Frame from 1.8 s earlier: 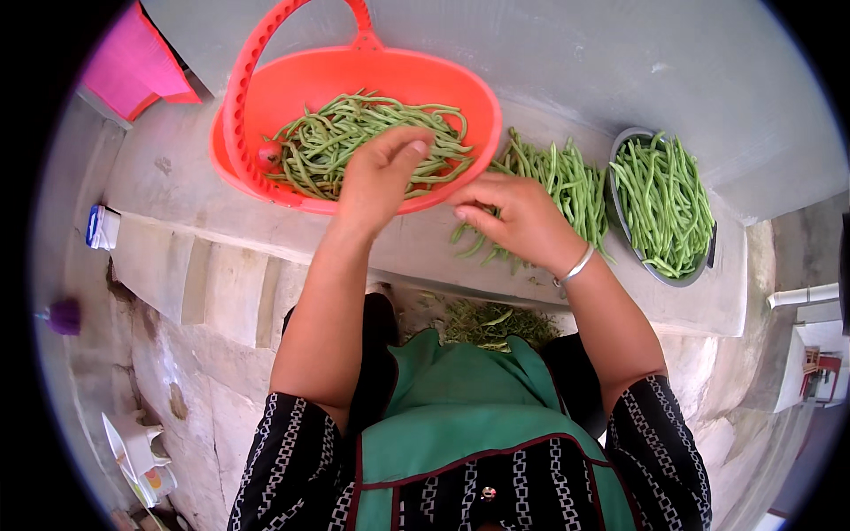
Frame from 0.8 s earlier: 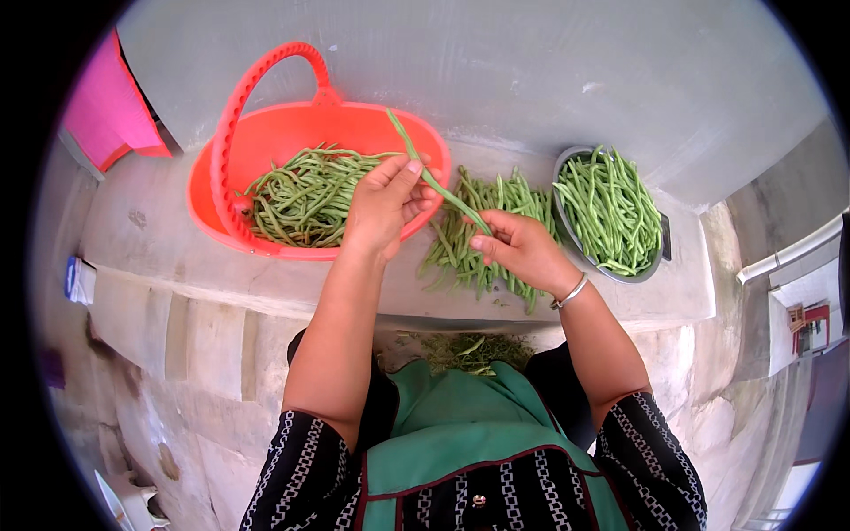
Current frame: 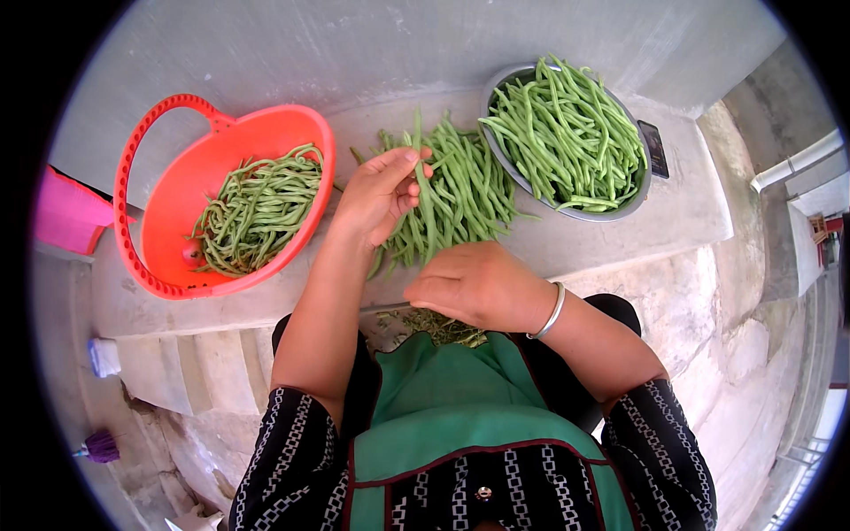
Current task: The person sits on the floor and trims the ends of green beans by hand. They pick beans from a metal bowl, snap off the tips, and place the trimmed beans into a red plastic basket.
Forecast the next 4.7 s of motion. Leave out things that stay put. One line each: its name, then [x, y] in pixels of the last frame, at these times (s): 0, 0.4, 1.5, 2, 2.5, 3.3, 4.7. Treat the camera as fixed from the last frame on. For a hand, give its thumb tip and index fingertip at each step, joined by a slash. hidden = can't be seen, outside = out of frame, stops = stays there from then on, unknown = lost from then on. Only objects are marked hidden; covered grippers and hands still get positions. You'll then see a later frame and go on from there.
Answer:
small bunch of green beans: hidden hidden [258, 142] [399, 184] [454, 197] [450, 232] [356, 177]
left hand: [414, 153]/[429, 153] [295, 176]/[305, 164] [237, 177]/[259, 166] [408, 189]/[432, 185] [437, 225]/[441, 229] [424, 256]/[416, 253] [327, 158]/[339, 141]
right hand: [427, 307]/[419, 296] [363, 285]/[354, 279] [274, 168]/[287, 177] [422, 245]/[423, 254] [539, 158]/[522, 136] [494, 210]/[486, 200] [464, 217]/[454, 198]

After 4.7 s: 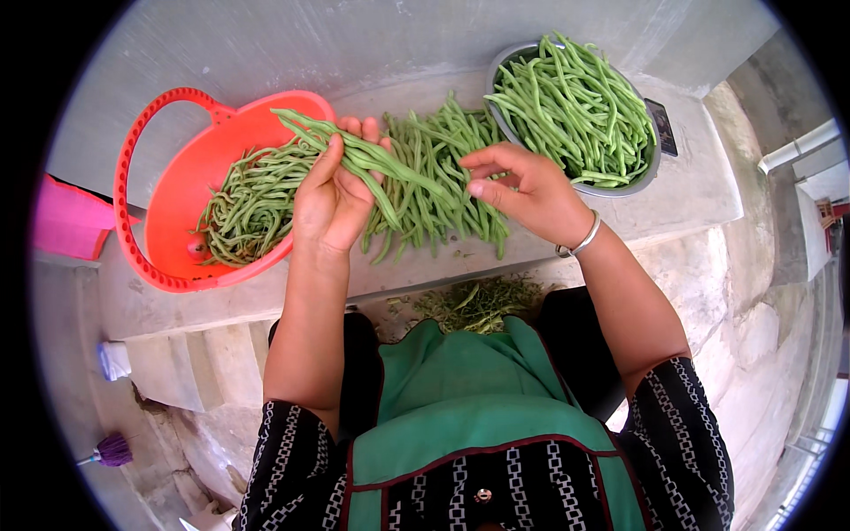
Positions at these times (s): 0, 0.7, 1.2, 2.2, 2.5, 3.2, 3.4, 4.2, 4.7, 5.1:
small bunch of green beans: [361, 155] [403, 173] [389, 161] [404, 195] [391, 167] hidden hidden hidden hidden hidden
left hand: [330, 138]/[342, 121] [380, 148]/[402, 138] [371, 137]/[392, 129] [385, 148]/[414, 142] [394, 155]/[419, 157] [403, 168]/[398, 146] [387, 166]/[383, 151] [405, 169]/[393, 162] [375, 156]/[363, 154] [375, 166]/[361, 156]
right hand: [475, 191]/[464, 173] [463, 197]/[472, 186] [447, 208]/[434, 215] [438, 263]/[428, 253] [453, 283]/[455, 274] [454, 256]/[456, 248] [456, 215]/[459, 207] [428, 173]/[432, 172] [444, 171]/[447, 170] [443, 162]/[447, 164]

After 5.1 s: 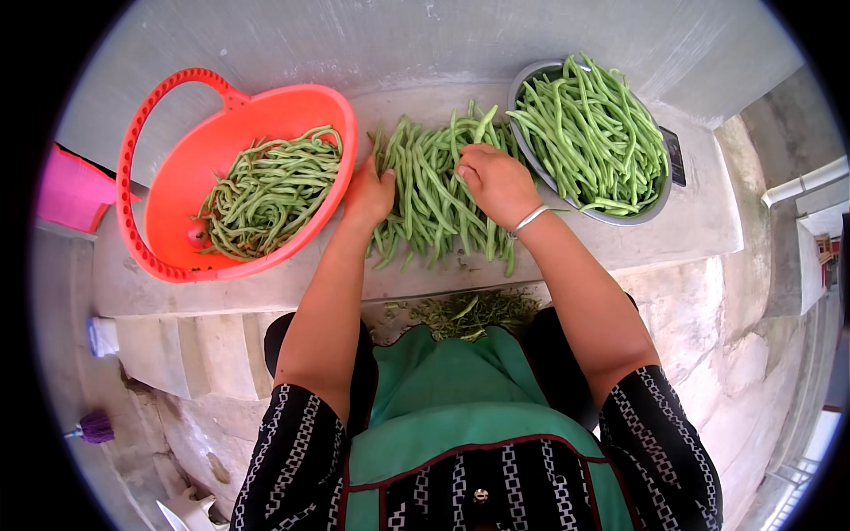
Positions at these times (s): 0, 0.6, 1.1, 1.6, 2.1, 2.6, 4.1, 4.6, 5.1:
short green bean: hidden hidden hidden [267, 113] [396, 151] [445, 177] hidden hidden hidden
left hand: [388, 170]/[374, 158] [296, 171]/[303, 158] [212, 185]/[216, 172] [266, 156]/[264, 136] [374, 194]/[363, 177] [411, 175]/[406, 161] [380, 175]/[380, 163] [191, 194]/[200, 179] [245, 177]/[259, 171]
right hand: [459, 175]/[463, 177] [337, 218]/[334, 210] [268, 200]/[271, 193] [263, 130]/[268, 128] [433, 124]/[428, 109] [512, 179]/[493, 182] [405, 280]/[399, 274] [286, 192]/[288, 190] [298, 128]/[306, 122]

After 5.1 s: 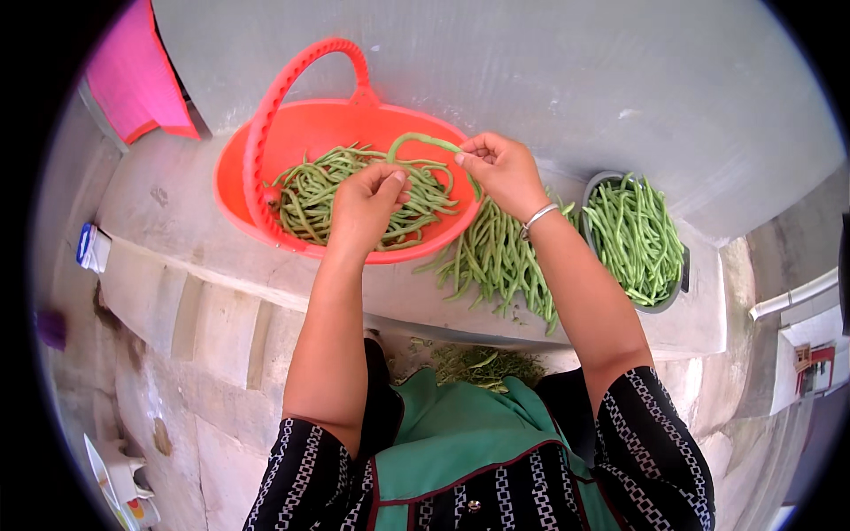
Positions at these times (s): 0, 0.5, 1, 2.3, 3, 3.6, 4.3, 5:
curved green bean: [436, 142] [549, 227] [535, 295] [523, 254] [546, 245] hidden hidden hidden
left hand: [398, 176]/[408, 177] [532, 219]/[548, 231] [543, 228]/[553, 254] [504, 185]/[518, 194] [549, 263]/[549, 263] [504, 263]/[493, 252] [359, 182]/[357, 179] [511, 232]/[515, 235]
right hand: [458, 160]/[462, 158] [563, 260]/[574, 254] [610, 274]/[603, 264] [582, 276]/[578, 265] [557, 308]/[562, 305] [518, 324]/[511, 319] [432, 211]/[429, 206] [568, 271]/[572, 251]

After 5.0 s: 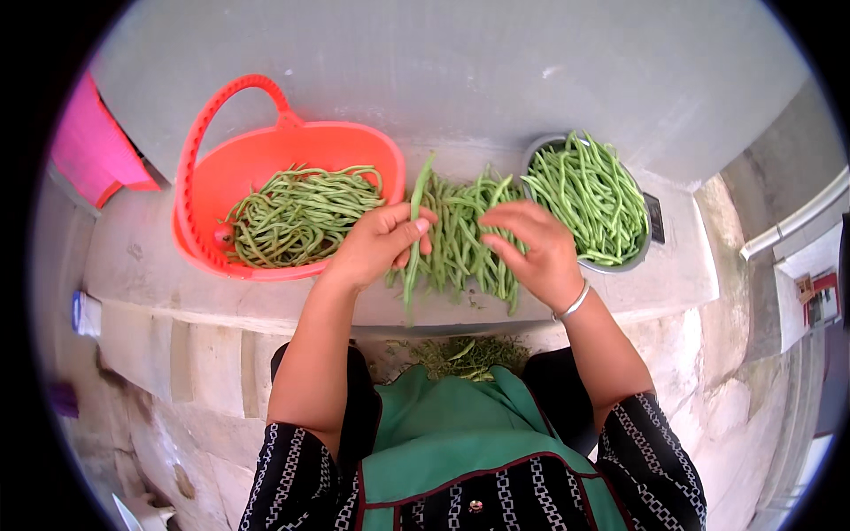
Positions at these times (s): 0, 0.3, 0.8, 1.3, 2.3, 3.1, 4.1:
long green bean: [416, 232] [469, 270] [478, 264] [395, 195] [494, 260] hidden hidden
left hand: [422, 218]/[431, 220] [476, 268]/[480, 268] [479, 264]/[481, 271] [355, 158]/[371, 157] [488, 266]/[503, 253] [416, 200]/[420, 189] [333, 173]/[347, 175]
right hand: [486, 244]/[484, 223] [525, 237]/[525, 224] [519, 237]/[510, 235] [503, 306]/[495, 290] [497, 266]/[490, 271] [446, 186]/[440, 178] [369, 116]/[370, 109]

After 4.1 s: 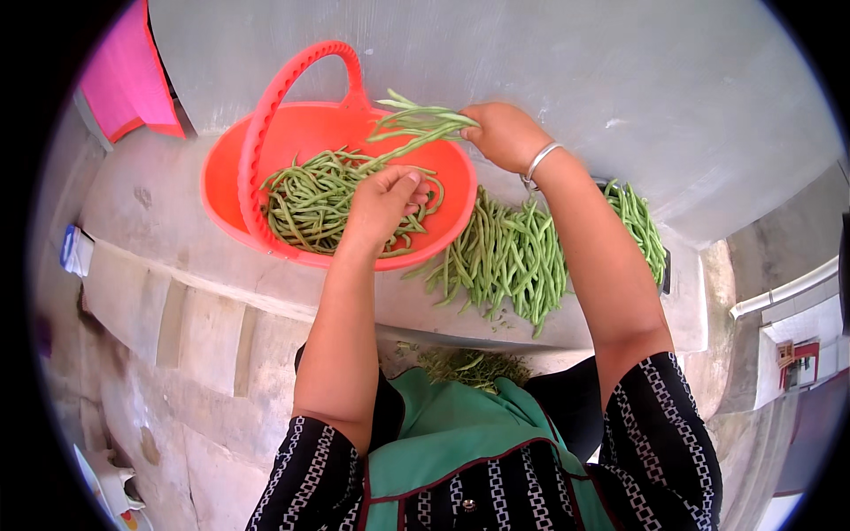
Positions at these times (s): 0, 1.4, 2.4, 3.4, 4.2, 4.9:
large bunch of green beans: [425, 125] [397, 180] [534, 255] [555, 262] [490, 258] [488, 300]
left hand: [415, 173]/[425, 177] [413, 159]/[421, 166] [546, 265]/[537, 266] [541, 290]/[537, 275] [515, 239]/[520, 234] [485, 251]/[499, 244]
right hand: [464, 126]/[462, 119] [429, 216]/[420, 200] [599, 284]/[588, 282] [563, 289]/[564, 282] [555, 340]/[550, 330] [566, 353]/[555, 330]

